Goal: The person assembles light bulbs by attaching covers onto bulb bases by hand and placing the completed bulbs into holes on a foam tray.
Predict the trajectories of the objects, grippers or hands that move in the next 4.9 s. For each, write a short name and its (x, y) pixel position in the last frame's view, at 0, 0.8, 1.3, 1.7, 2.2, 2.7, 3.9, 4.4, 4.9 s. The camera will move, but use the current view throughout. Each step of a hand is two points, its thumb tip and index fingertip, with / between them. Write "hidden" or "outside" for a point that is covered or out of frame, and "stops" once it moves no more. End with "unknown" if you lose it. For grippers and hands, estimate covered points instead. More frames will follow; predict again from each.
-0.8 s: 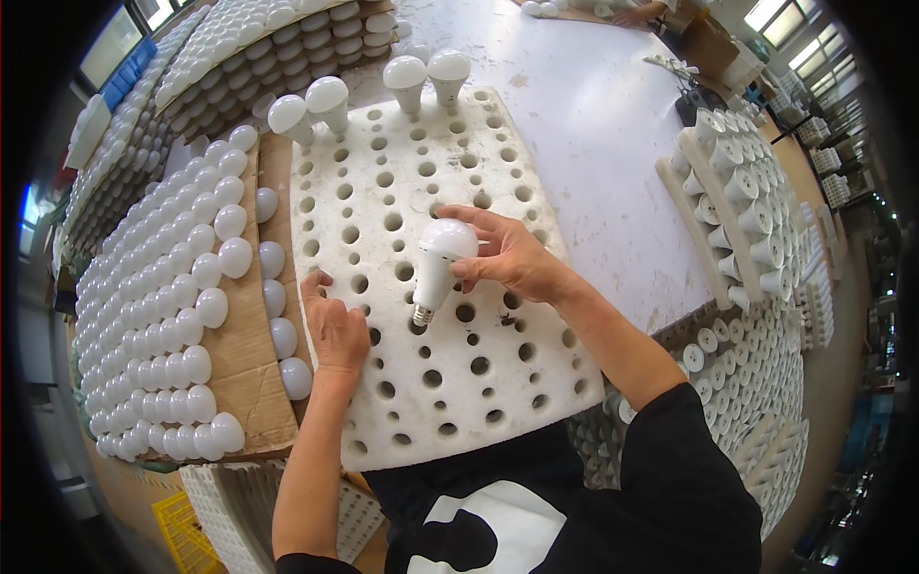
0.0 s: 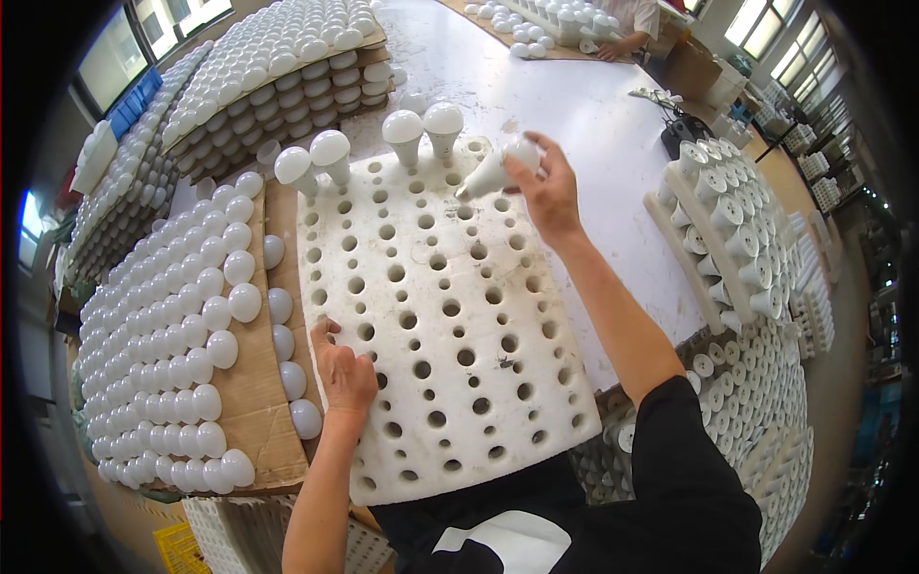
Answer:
white LED light bulb: (504, 165) (478, 130) (474, 122) stops
left hand: (354, 361)/(349, 360) (382, 337)/(376, 332) (351, 337)/(347, 341) (262, 363)/(254, 356) (239, 356)/(233, 346) (254, 367)/(249, 355) (265, 366)/(257, 357) (278, 361)/(272, 357) (276, 360)/(272, 355)
right hand: (504, 160)/(515, 138) (473, 161)/(493, 127) (436, 218)/(449, 190) (420, 230)/(434, 207) (422, 216)/(435, 194) (424, 217)/(436, 195) (426, 215)/(436, 198) (435, 213)/(445, 196) (438, 212)/(446, 196)

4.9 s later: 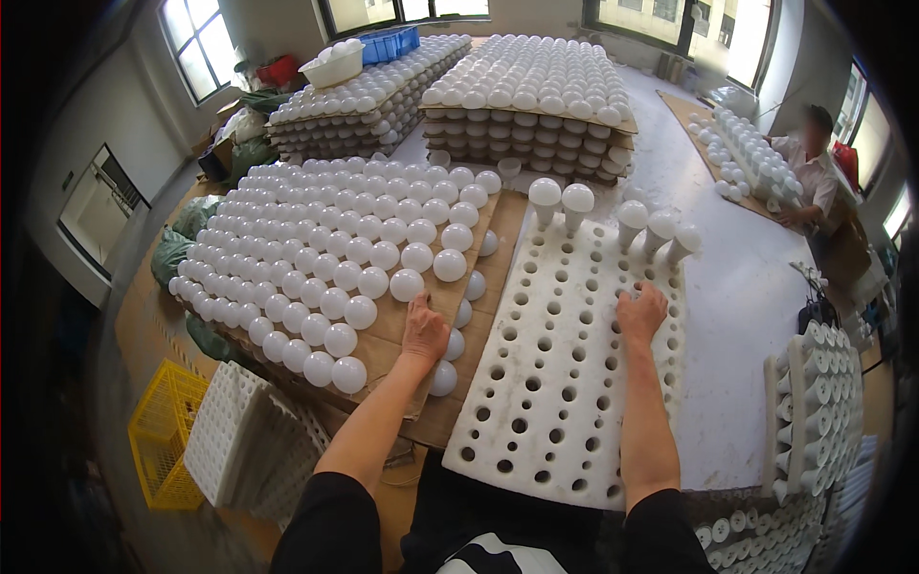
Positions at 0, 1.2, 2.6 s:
left hand: (440, 324)/(437, 319) (434, 337)/(430, 334) (325, 491)/(323, 490)
right hand: (627, 295)/(637, 286) (623, 301)/(634, 291) (556, 374)/(581, 356)

